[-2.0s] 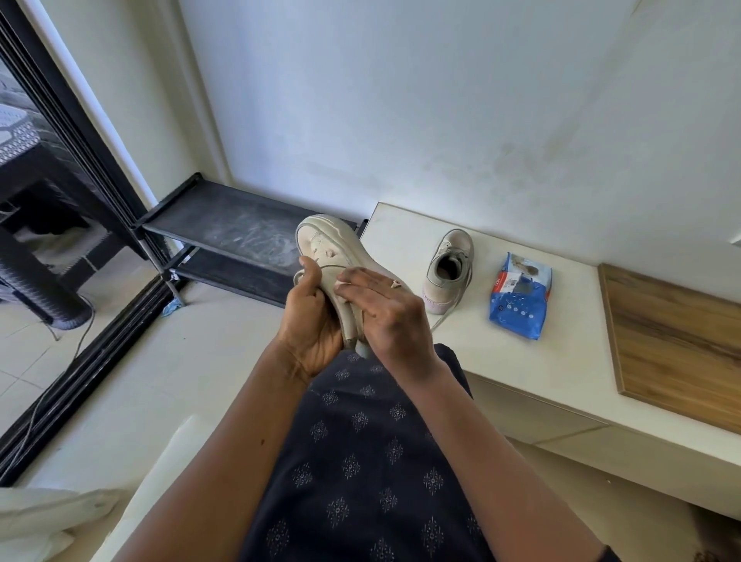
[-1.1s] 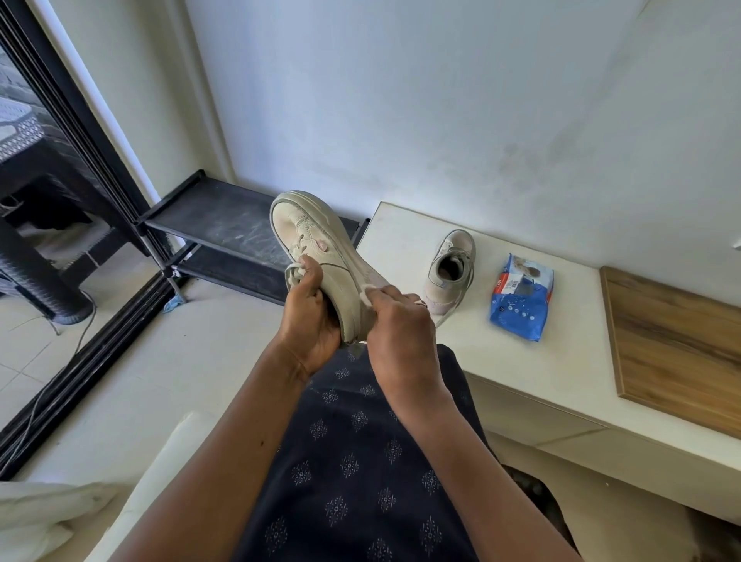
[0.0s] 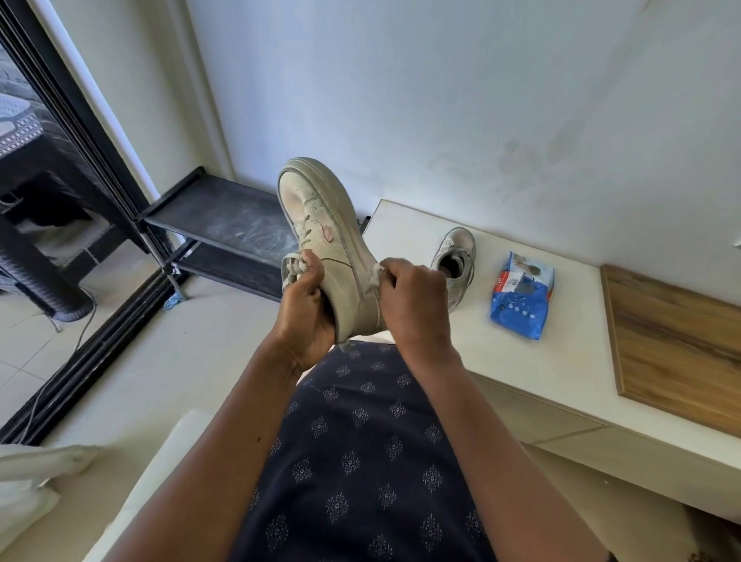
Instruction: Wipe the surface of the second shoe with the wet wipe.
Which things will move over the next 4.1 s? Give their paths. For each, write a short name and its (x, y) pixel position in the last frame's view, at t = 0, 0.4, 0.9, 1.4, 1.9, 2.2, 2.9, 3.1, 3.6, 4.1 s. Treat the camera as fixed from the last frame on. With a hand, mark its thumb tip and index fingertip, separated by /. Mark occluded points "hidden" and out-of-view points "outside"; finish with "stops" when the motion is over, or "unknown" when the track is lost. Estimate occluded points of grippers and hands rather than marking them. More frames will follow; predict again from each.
beige sneaker with pink trim: (331, 246) (345, 255) (338, 247) (342, 258) (336, 258) (332, 260) (322, 262) (317, 268) (327, 256) (316, 245)
white wet wipe: (377, 273) (381, 273) (361, 322) (350, 288) (345, 273) (355, 292) (362, 277) (359, 262) (361, 274) (368, 284)
left hand: (315, 249)/(361, 252) (317, 251)/(362, 251) (281, 233)/(338, 226) (303, 223)/(347, 233) (313, 235)/(390, 255) (302, 230)/(374, 250) (306, 230)/(348, 248) (320, 234)/(361, 250) (314, 222)/(363, 251) (356, 253)/(354, 267)
right hand: (382, 272)/(378, 274) (383, 269)/(376, 262) (383, 325)/(368, 312) (362, 295)/(351, 280) (363, 265)/(345, 267) (375, 286)/(351, 278) (369, 292)/(362, 270) (375, 273)/(358, 251) (369, 278)/(364, 257) (378, 288)/(373, 268)

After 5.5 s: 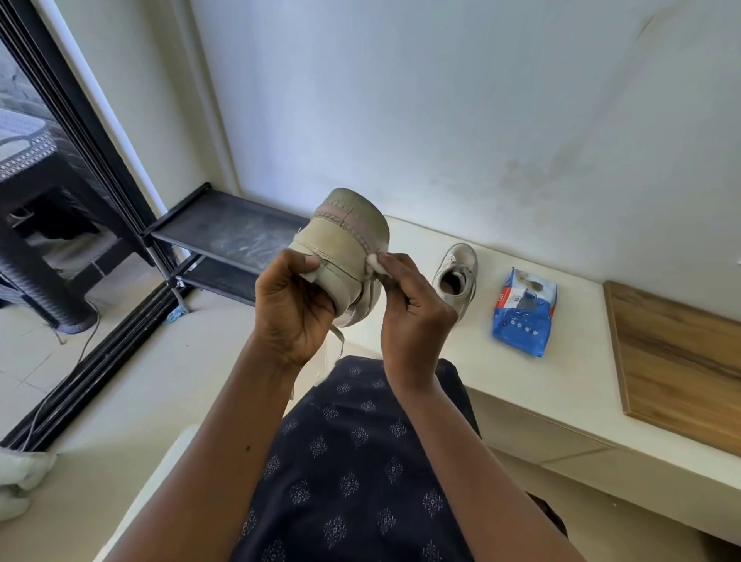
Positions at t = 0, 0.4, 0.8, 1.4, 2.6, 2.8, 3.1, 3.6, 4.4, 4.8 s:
beige sneaker with pink trim: (342, 249) (379, 252) (366, 259) (343, 261) (350, 264) (347, 269) (341, 271) (350, 272) (349, 280) (357, 291)
white wet wipe: (375, 264) (338, 248) (367, 265) (346, 304) (350, 252) (367, 272) (382, 280) (357, 239) (406, 290) (453, 301)
left hand: (321, 262)/(347, 235) (350, 274)/(378, 270) (330, 261)/(378, 256) (271, 239)/(368, 250) (311, 254)/(371, 251) (286, 259)/(354, 253) (290, 247)/(347, 240) (303, 268)/(369, 259) (287, 257)/(331, 255) (284, 275)/(295, 274)
right hand: (380, 269)/(383, 251) (365, 268)/(335, 248) (384, 270)/(371, 264) (373, 307)/(350, 301) (337, 258)/(347, 251) (390, 279)/(375, 262) (394, 287)/(381, 268) (380, 249)/(358, 232) (416, 302)/(407, 278) (444, 306)/(454, 294)

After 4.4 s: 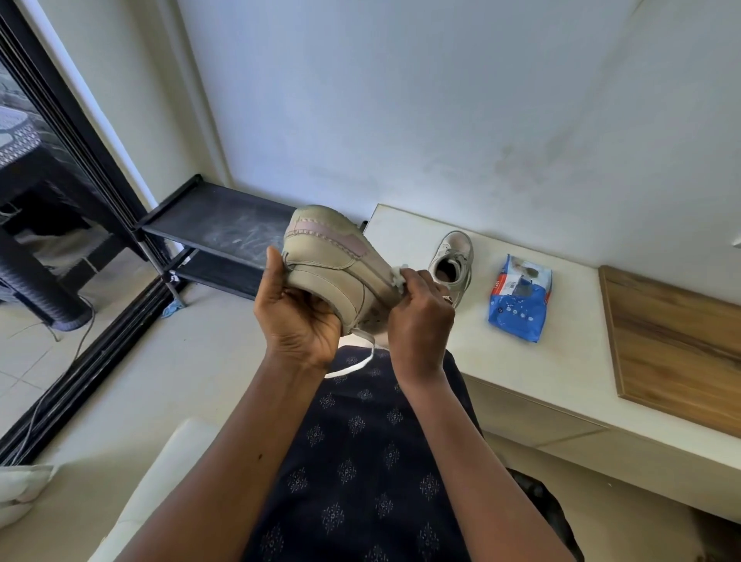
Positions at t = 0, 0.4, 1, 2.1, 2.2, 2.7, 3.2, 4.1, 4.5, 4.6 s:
beige sneaker with pink trim: (340, 269) (349, 280) (355, 273) (330, 269) (331, 268) (326, 260) (332, 255) (336, 248) (344, 263) (344, 262)
white wet wipe: (399, 278) (447, 289) (440, 265) (322, 250) (329, 244) (332, 236) (335, 228) (303, 259) (368, 253) (340, 251)
left hand: (277, 247)/(321, 244) (275, 266)/(286, 264) (354, 300)/(357, 310) (344, 313)/(352, 312) (346, 310)/(355, 313) (344, 308)/(353, 303) (343, 303)/(355, 300) (240, 251)/(342, 248) (270, 258)/(345, 244) (272, 260)/(344, 245)
right hand: (410, 290)/(400, 266) (438, 294)/(448, 281) (442, 276)/(443, 255) (328, 251)/(325, 237) (338, 248)/(335, 236) (374, 237)/(365, 232) (342, 230)/(338, 216) (312, 265)/(304, 244) (373, 257)/(363, 248) (353, 255)/(339, 247)

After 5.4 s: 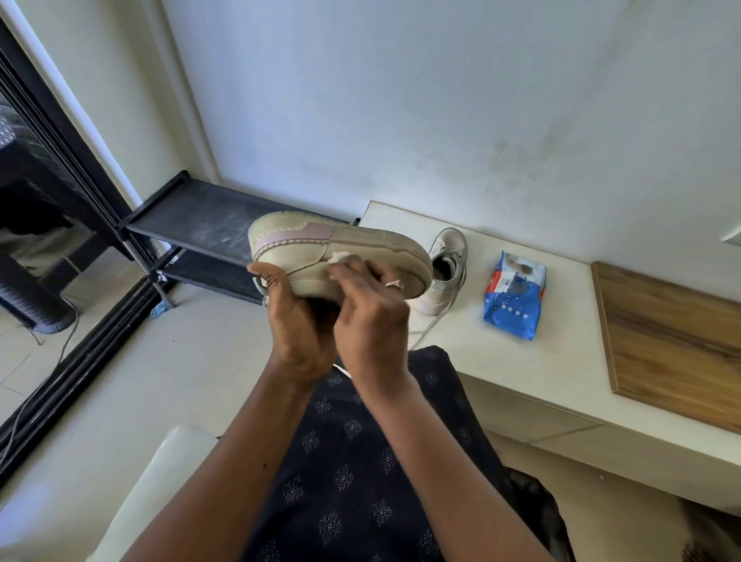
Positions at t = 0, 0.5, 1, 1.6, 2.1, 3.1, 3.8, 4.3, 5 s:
beige sneaker with pink trim: (338, 255) (344, 261) (341, 260) (338, 264) (376, 278) (328, 272) (275, 300) (282, 309) (298, 311)
white wet wipe: (337, 260) (378, 255) (337, 278) (390, 234) (301, 267) (331, 250) (369, 236) (350, 247) (300, 273)
left hand: (255, 257)/(334, 246) (242, 264)/(316, 240) (288, 251)/(324, 243) (334, 288)/(331, 250) (283, 257)/(355, 248) (271, 267)/(358, 252) (306, 321)/(303, 359) (311, 349)/(311, 380) (322, 364)/(317, 380)
right hand: (362, 278)/(338, 265) (384, 275)/(379, 261) (349, 290)/(336, 281) (391, 245)/(389, 229) (288, 266)/(302, 266) (339, 269)/(328, 258) (363, 261)/(349, 243) (366, 257)/(359, 241) (343, 293)/(306, 271)

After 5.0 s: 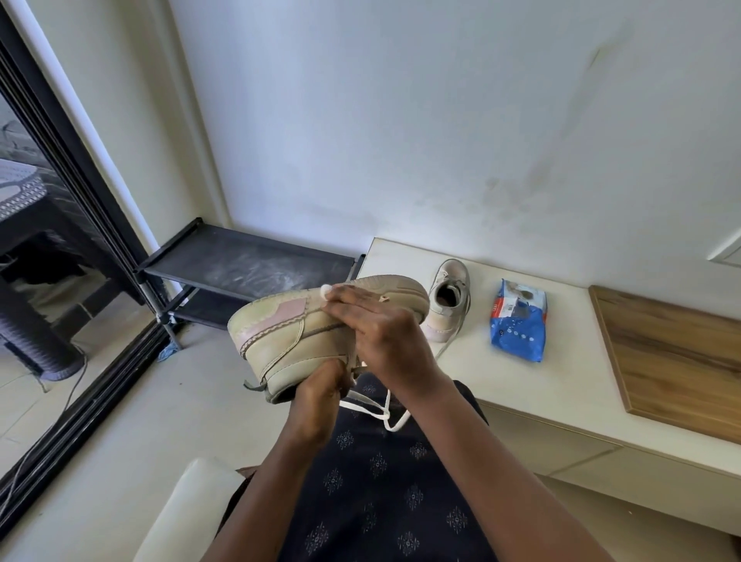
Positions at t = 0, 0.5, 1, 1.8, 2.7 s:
beige sneaker with pink trim: (324, 329) (334, 322) (353, 325) (352, 325) (360, 321)
white wet wipe: (326, 292) (427, 268) (351, 305) (359, 304) (417, 273)
left hand: (347, 379)/(345, 392) (343, 362)/(342, 377) (306, 311)/(347, 309) (306, 323)/(348, 314) (318, 326)/(343, 308)
right hand: (366, 309)/(331, 291) (436, 287)/(422, 271) (369, 321)/(353, 308) (373, 336)/(355, 325) (417, 289)/(411, 277)

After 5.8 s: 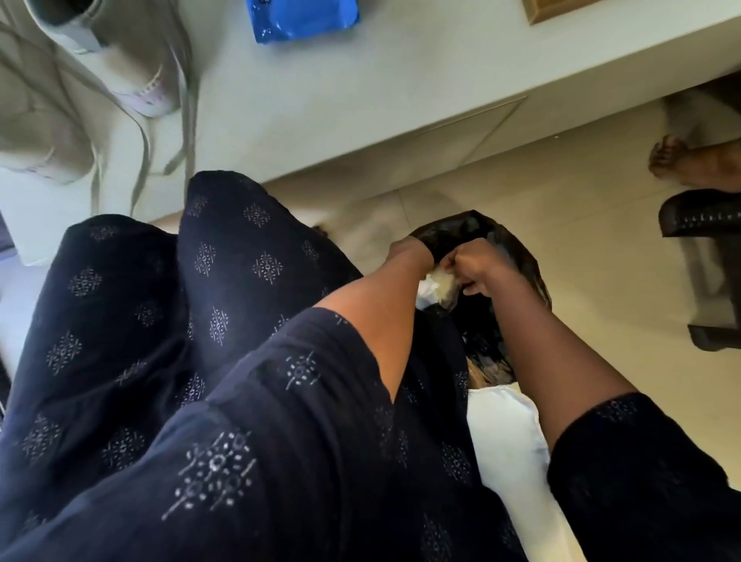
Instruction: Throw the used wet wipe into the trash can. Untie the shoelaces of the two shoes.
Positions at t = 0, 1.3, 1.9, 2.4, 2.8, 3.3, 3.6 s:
beige sneaker with pink trim: (122, 46) outside (132, 49) (168, 68) stops
left hand: (427, 265)/(418, 261) outside (28, 49)/(37, 17) outside (58, 10)/outside (46, 20)/(60, 3) outside
right hand: (453, 265)/(439, 268) outside outside outside outside outside outside

